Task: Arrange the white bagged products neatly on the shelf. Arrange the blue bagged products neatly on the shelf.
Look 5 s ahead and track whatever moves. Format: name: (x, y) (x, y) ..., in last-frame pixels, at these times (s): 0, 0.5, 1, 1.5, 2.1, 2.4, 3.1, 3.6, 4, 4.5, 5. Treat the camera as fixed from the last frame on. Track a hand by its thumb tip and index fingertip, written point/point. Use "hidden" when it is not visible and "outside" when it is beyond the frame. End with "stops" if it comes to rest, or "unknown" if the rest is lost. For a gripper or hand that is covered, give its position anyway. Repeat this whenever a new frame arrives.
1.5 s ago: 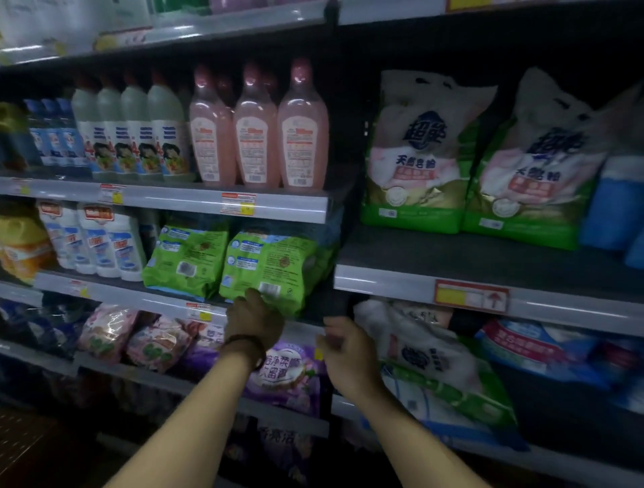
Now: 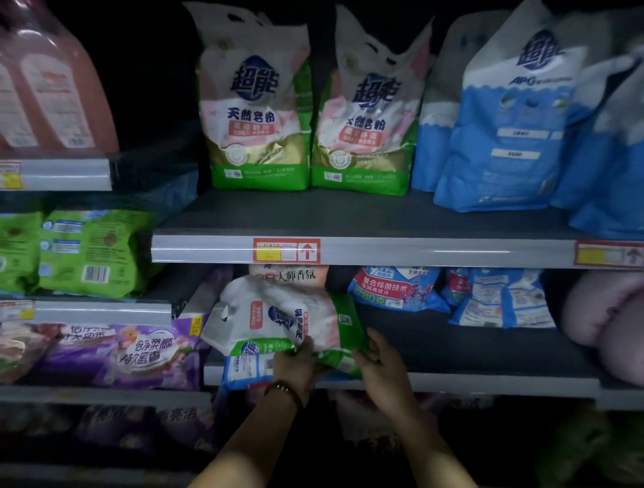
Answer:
white and green soap powder bag: (287, 322) (263, 374) (210, 344) (253, 168) (267, 196) stops
blue detergent powder bag: (257, 370) (257, 370) (257, 370) (257, 370) (257, 370) (257, 370) (293, 341) (298, 333) (366, 336) (396, 327) (402, 341)
left hand: (315, 336)/(315, 349) (284, 411)/(285, 402) (245, 447)/(243, 423) (273, 198)/(267, 212) (299, 231)/(304, 196) (293, 234)/(298, 197) (297, 394)/(279, 347) (262, 367)/(278, 344) (331, 367)/(355, 347) (380, 358)/(391, 340) (392, 427)/(389, 398)
right hand: (347, 351)/(352, 334) (344, 380)/(336, 388) (336, 364)/(340, 344) (301, 208)/(325, 173) (324, 186)/(339, 169) (336, 212)/(343, 192) (323, 387)/(315, 402) (337, 356)/(335, 367) (415, 361)/(412, 371) (435, 343)/(437, 342) (439, 422)/(440, 415)

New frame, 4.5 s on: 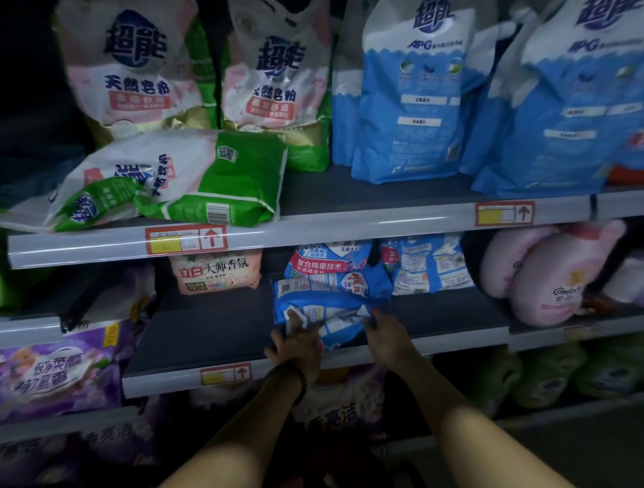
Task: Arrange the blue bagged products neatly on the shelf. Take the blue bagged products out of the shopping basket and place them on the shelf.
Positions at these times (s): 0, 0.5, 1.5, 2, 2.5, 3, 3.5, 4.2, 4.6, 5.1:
blue and white detergent pouch: hidden hidden outside outside outside outside outside (420, 128) (441, 57) (440, 80)
left hand: (315, 339)/(326, 320) (323, 407)/(322, 378) outside outside outside outside (321, 479)/(298, 469) (364, 164)/(344, 169) (405, 84)/(389, 87) (411, 88)/(405, 107)
right hand: (366, 317)/(369, 316) (372, 392)/(374, 385) outside outside outside (331, 457)/outside (339, 397)/(315, 458) (451, 225)/(489, 147) (470, 112)/(489, 79) (428, 141)/(485, 82)

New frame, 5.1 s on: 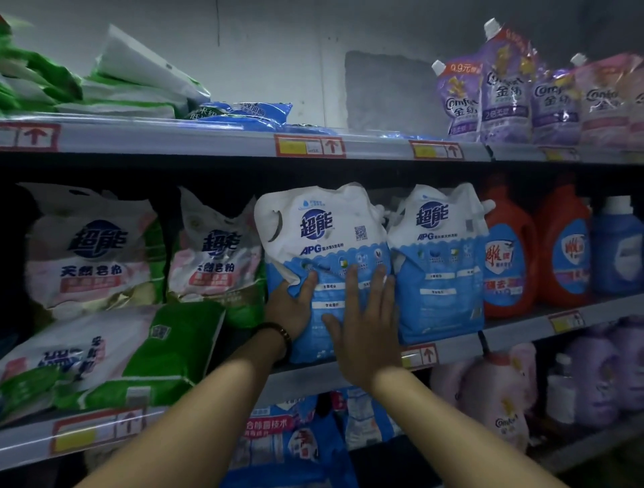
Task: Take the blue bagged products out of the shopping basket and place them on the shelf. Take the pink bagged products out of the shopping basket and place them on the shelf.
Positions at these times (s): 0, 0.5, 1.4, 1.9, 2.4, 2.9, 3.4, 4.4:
blue and white detergent pouch: (324, 270) (325, 269) (332, 295) stops
left hand: (312, 269)/(313, 279) (308, 296)/(287, 301) outside outside outside outside outside outside
right hand: (326, 309)/(358, 267) (331, 314)/(350, 268) outside outside outside outside outside outside

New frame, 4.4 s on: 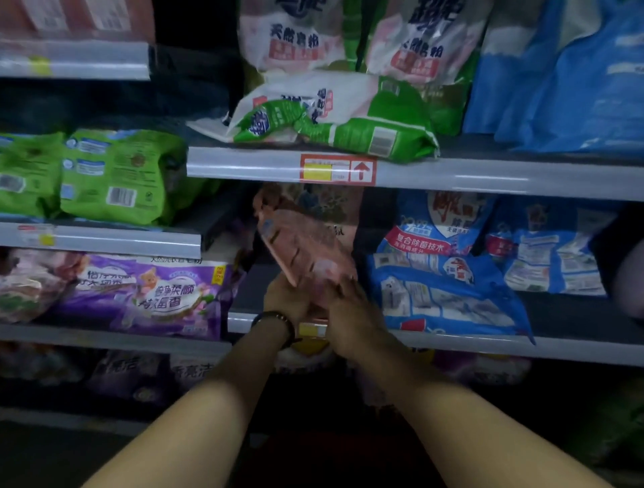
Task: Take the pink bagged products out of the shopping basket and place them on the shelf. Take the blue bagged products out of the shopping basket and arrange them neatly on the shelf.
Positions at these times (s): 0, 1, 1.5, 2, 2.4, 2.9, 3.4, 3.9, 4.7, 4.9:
pink detergent bag: (305, 250) (282, 281) stops
blue detergent powder bag: outside outside outside outside outside outside (387, 450) (422, 333) (436, 283) (436, 283)
left hand: (320, 264)/(314, 279) (327, 480)/outside outside outside outside outside outside/(390, 482) (430, 385)/(430, 371) (418, 334)/(423, 345) unknown
right hand: (321, 328)/(323, 280) outside outside outside outside (381, 473)/outside (458, 465)/(462, 457) (519, 406)/(473, 395) (475, 338)/(479, 343) unknown

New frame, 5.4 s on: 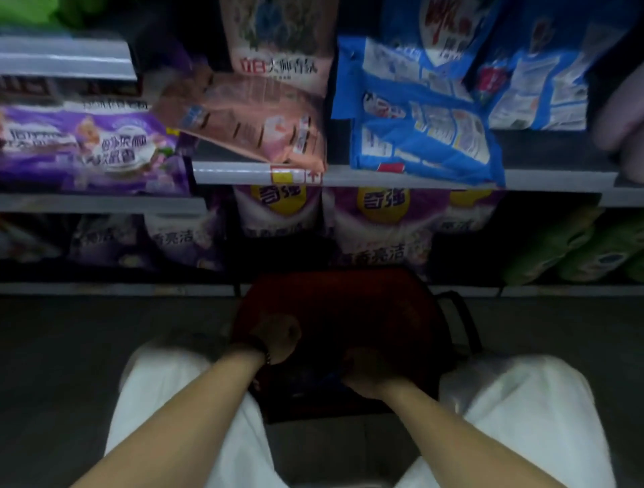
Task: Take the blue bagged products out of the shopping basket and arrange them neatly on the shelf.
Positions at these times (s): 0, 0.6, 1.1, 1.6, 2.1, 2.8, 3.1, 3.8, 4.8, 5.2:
blue detergent powder bag: (317, 382) (319, 377) (339, 334) (374, 288) (423, 208) (414, 78) (408, 87) (389, 79) (387, 81) (393, 81)
blue detergent powder bag: (548, 70) (548, 70) (548, 70) (548, 70) (548, 70) (548, 70) (548, 70) (541, 83) (540, 96) (522, 104)
left hand: (297, 331)/(298, 339) (304, 339)/(301, 349) (321, 360)/(317, 354) (399, 304)/(390, 285) (437, 240)/(425, 228) (426, 86)/(416, 119) (486, 122)/(473, 136) (515, 113)/(500, 108) (516, 129)/(514, 107) (514, 133)/(534, 90)
right hand: (339, 372)/(340, 372) (353, 366)/(350, 357) (358, 316)/(359, 339) (385, 237)/(410, 272) (507, 243)/(494, 247) (461, 108)/(463, 115) (467, 114)/(475, 117) (533, 106)/(540, 116) (526, 114)/(553, 110) (559, 138)/(565, 111)

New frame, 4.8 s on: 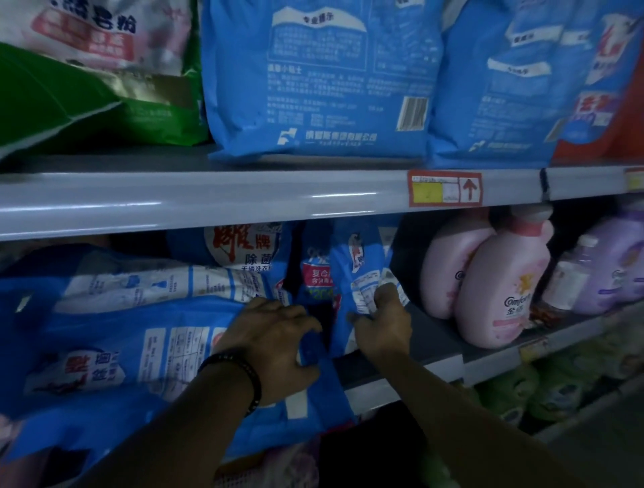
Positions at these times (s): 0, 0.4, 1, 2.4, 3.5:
blue detergent powder bag: (141, 337) (152, 333) (155, 334) (180, 333) (174, 349)
blue detergent powder bag: (364, 282) (349, 303) (359, 292) (359, 257) (375, 255)
left hand: (326, 363)/(325, 324) (329, 364)/(337, 305) (333, 362)/(350, 301) (353, 343)/(350, 282) (255, 461)/(247, 462)
right hand: (351, 314)/(372, 308) (388, 341)/(381, 313) (396, 307)/(391, 305) (364, 330)/(389, 279) (253, 442)/(273, 370)

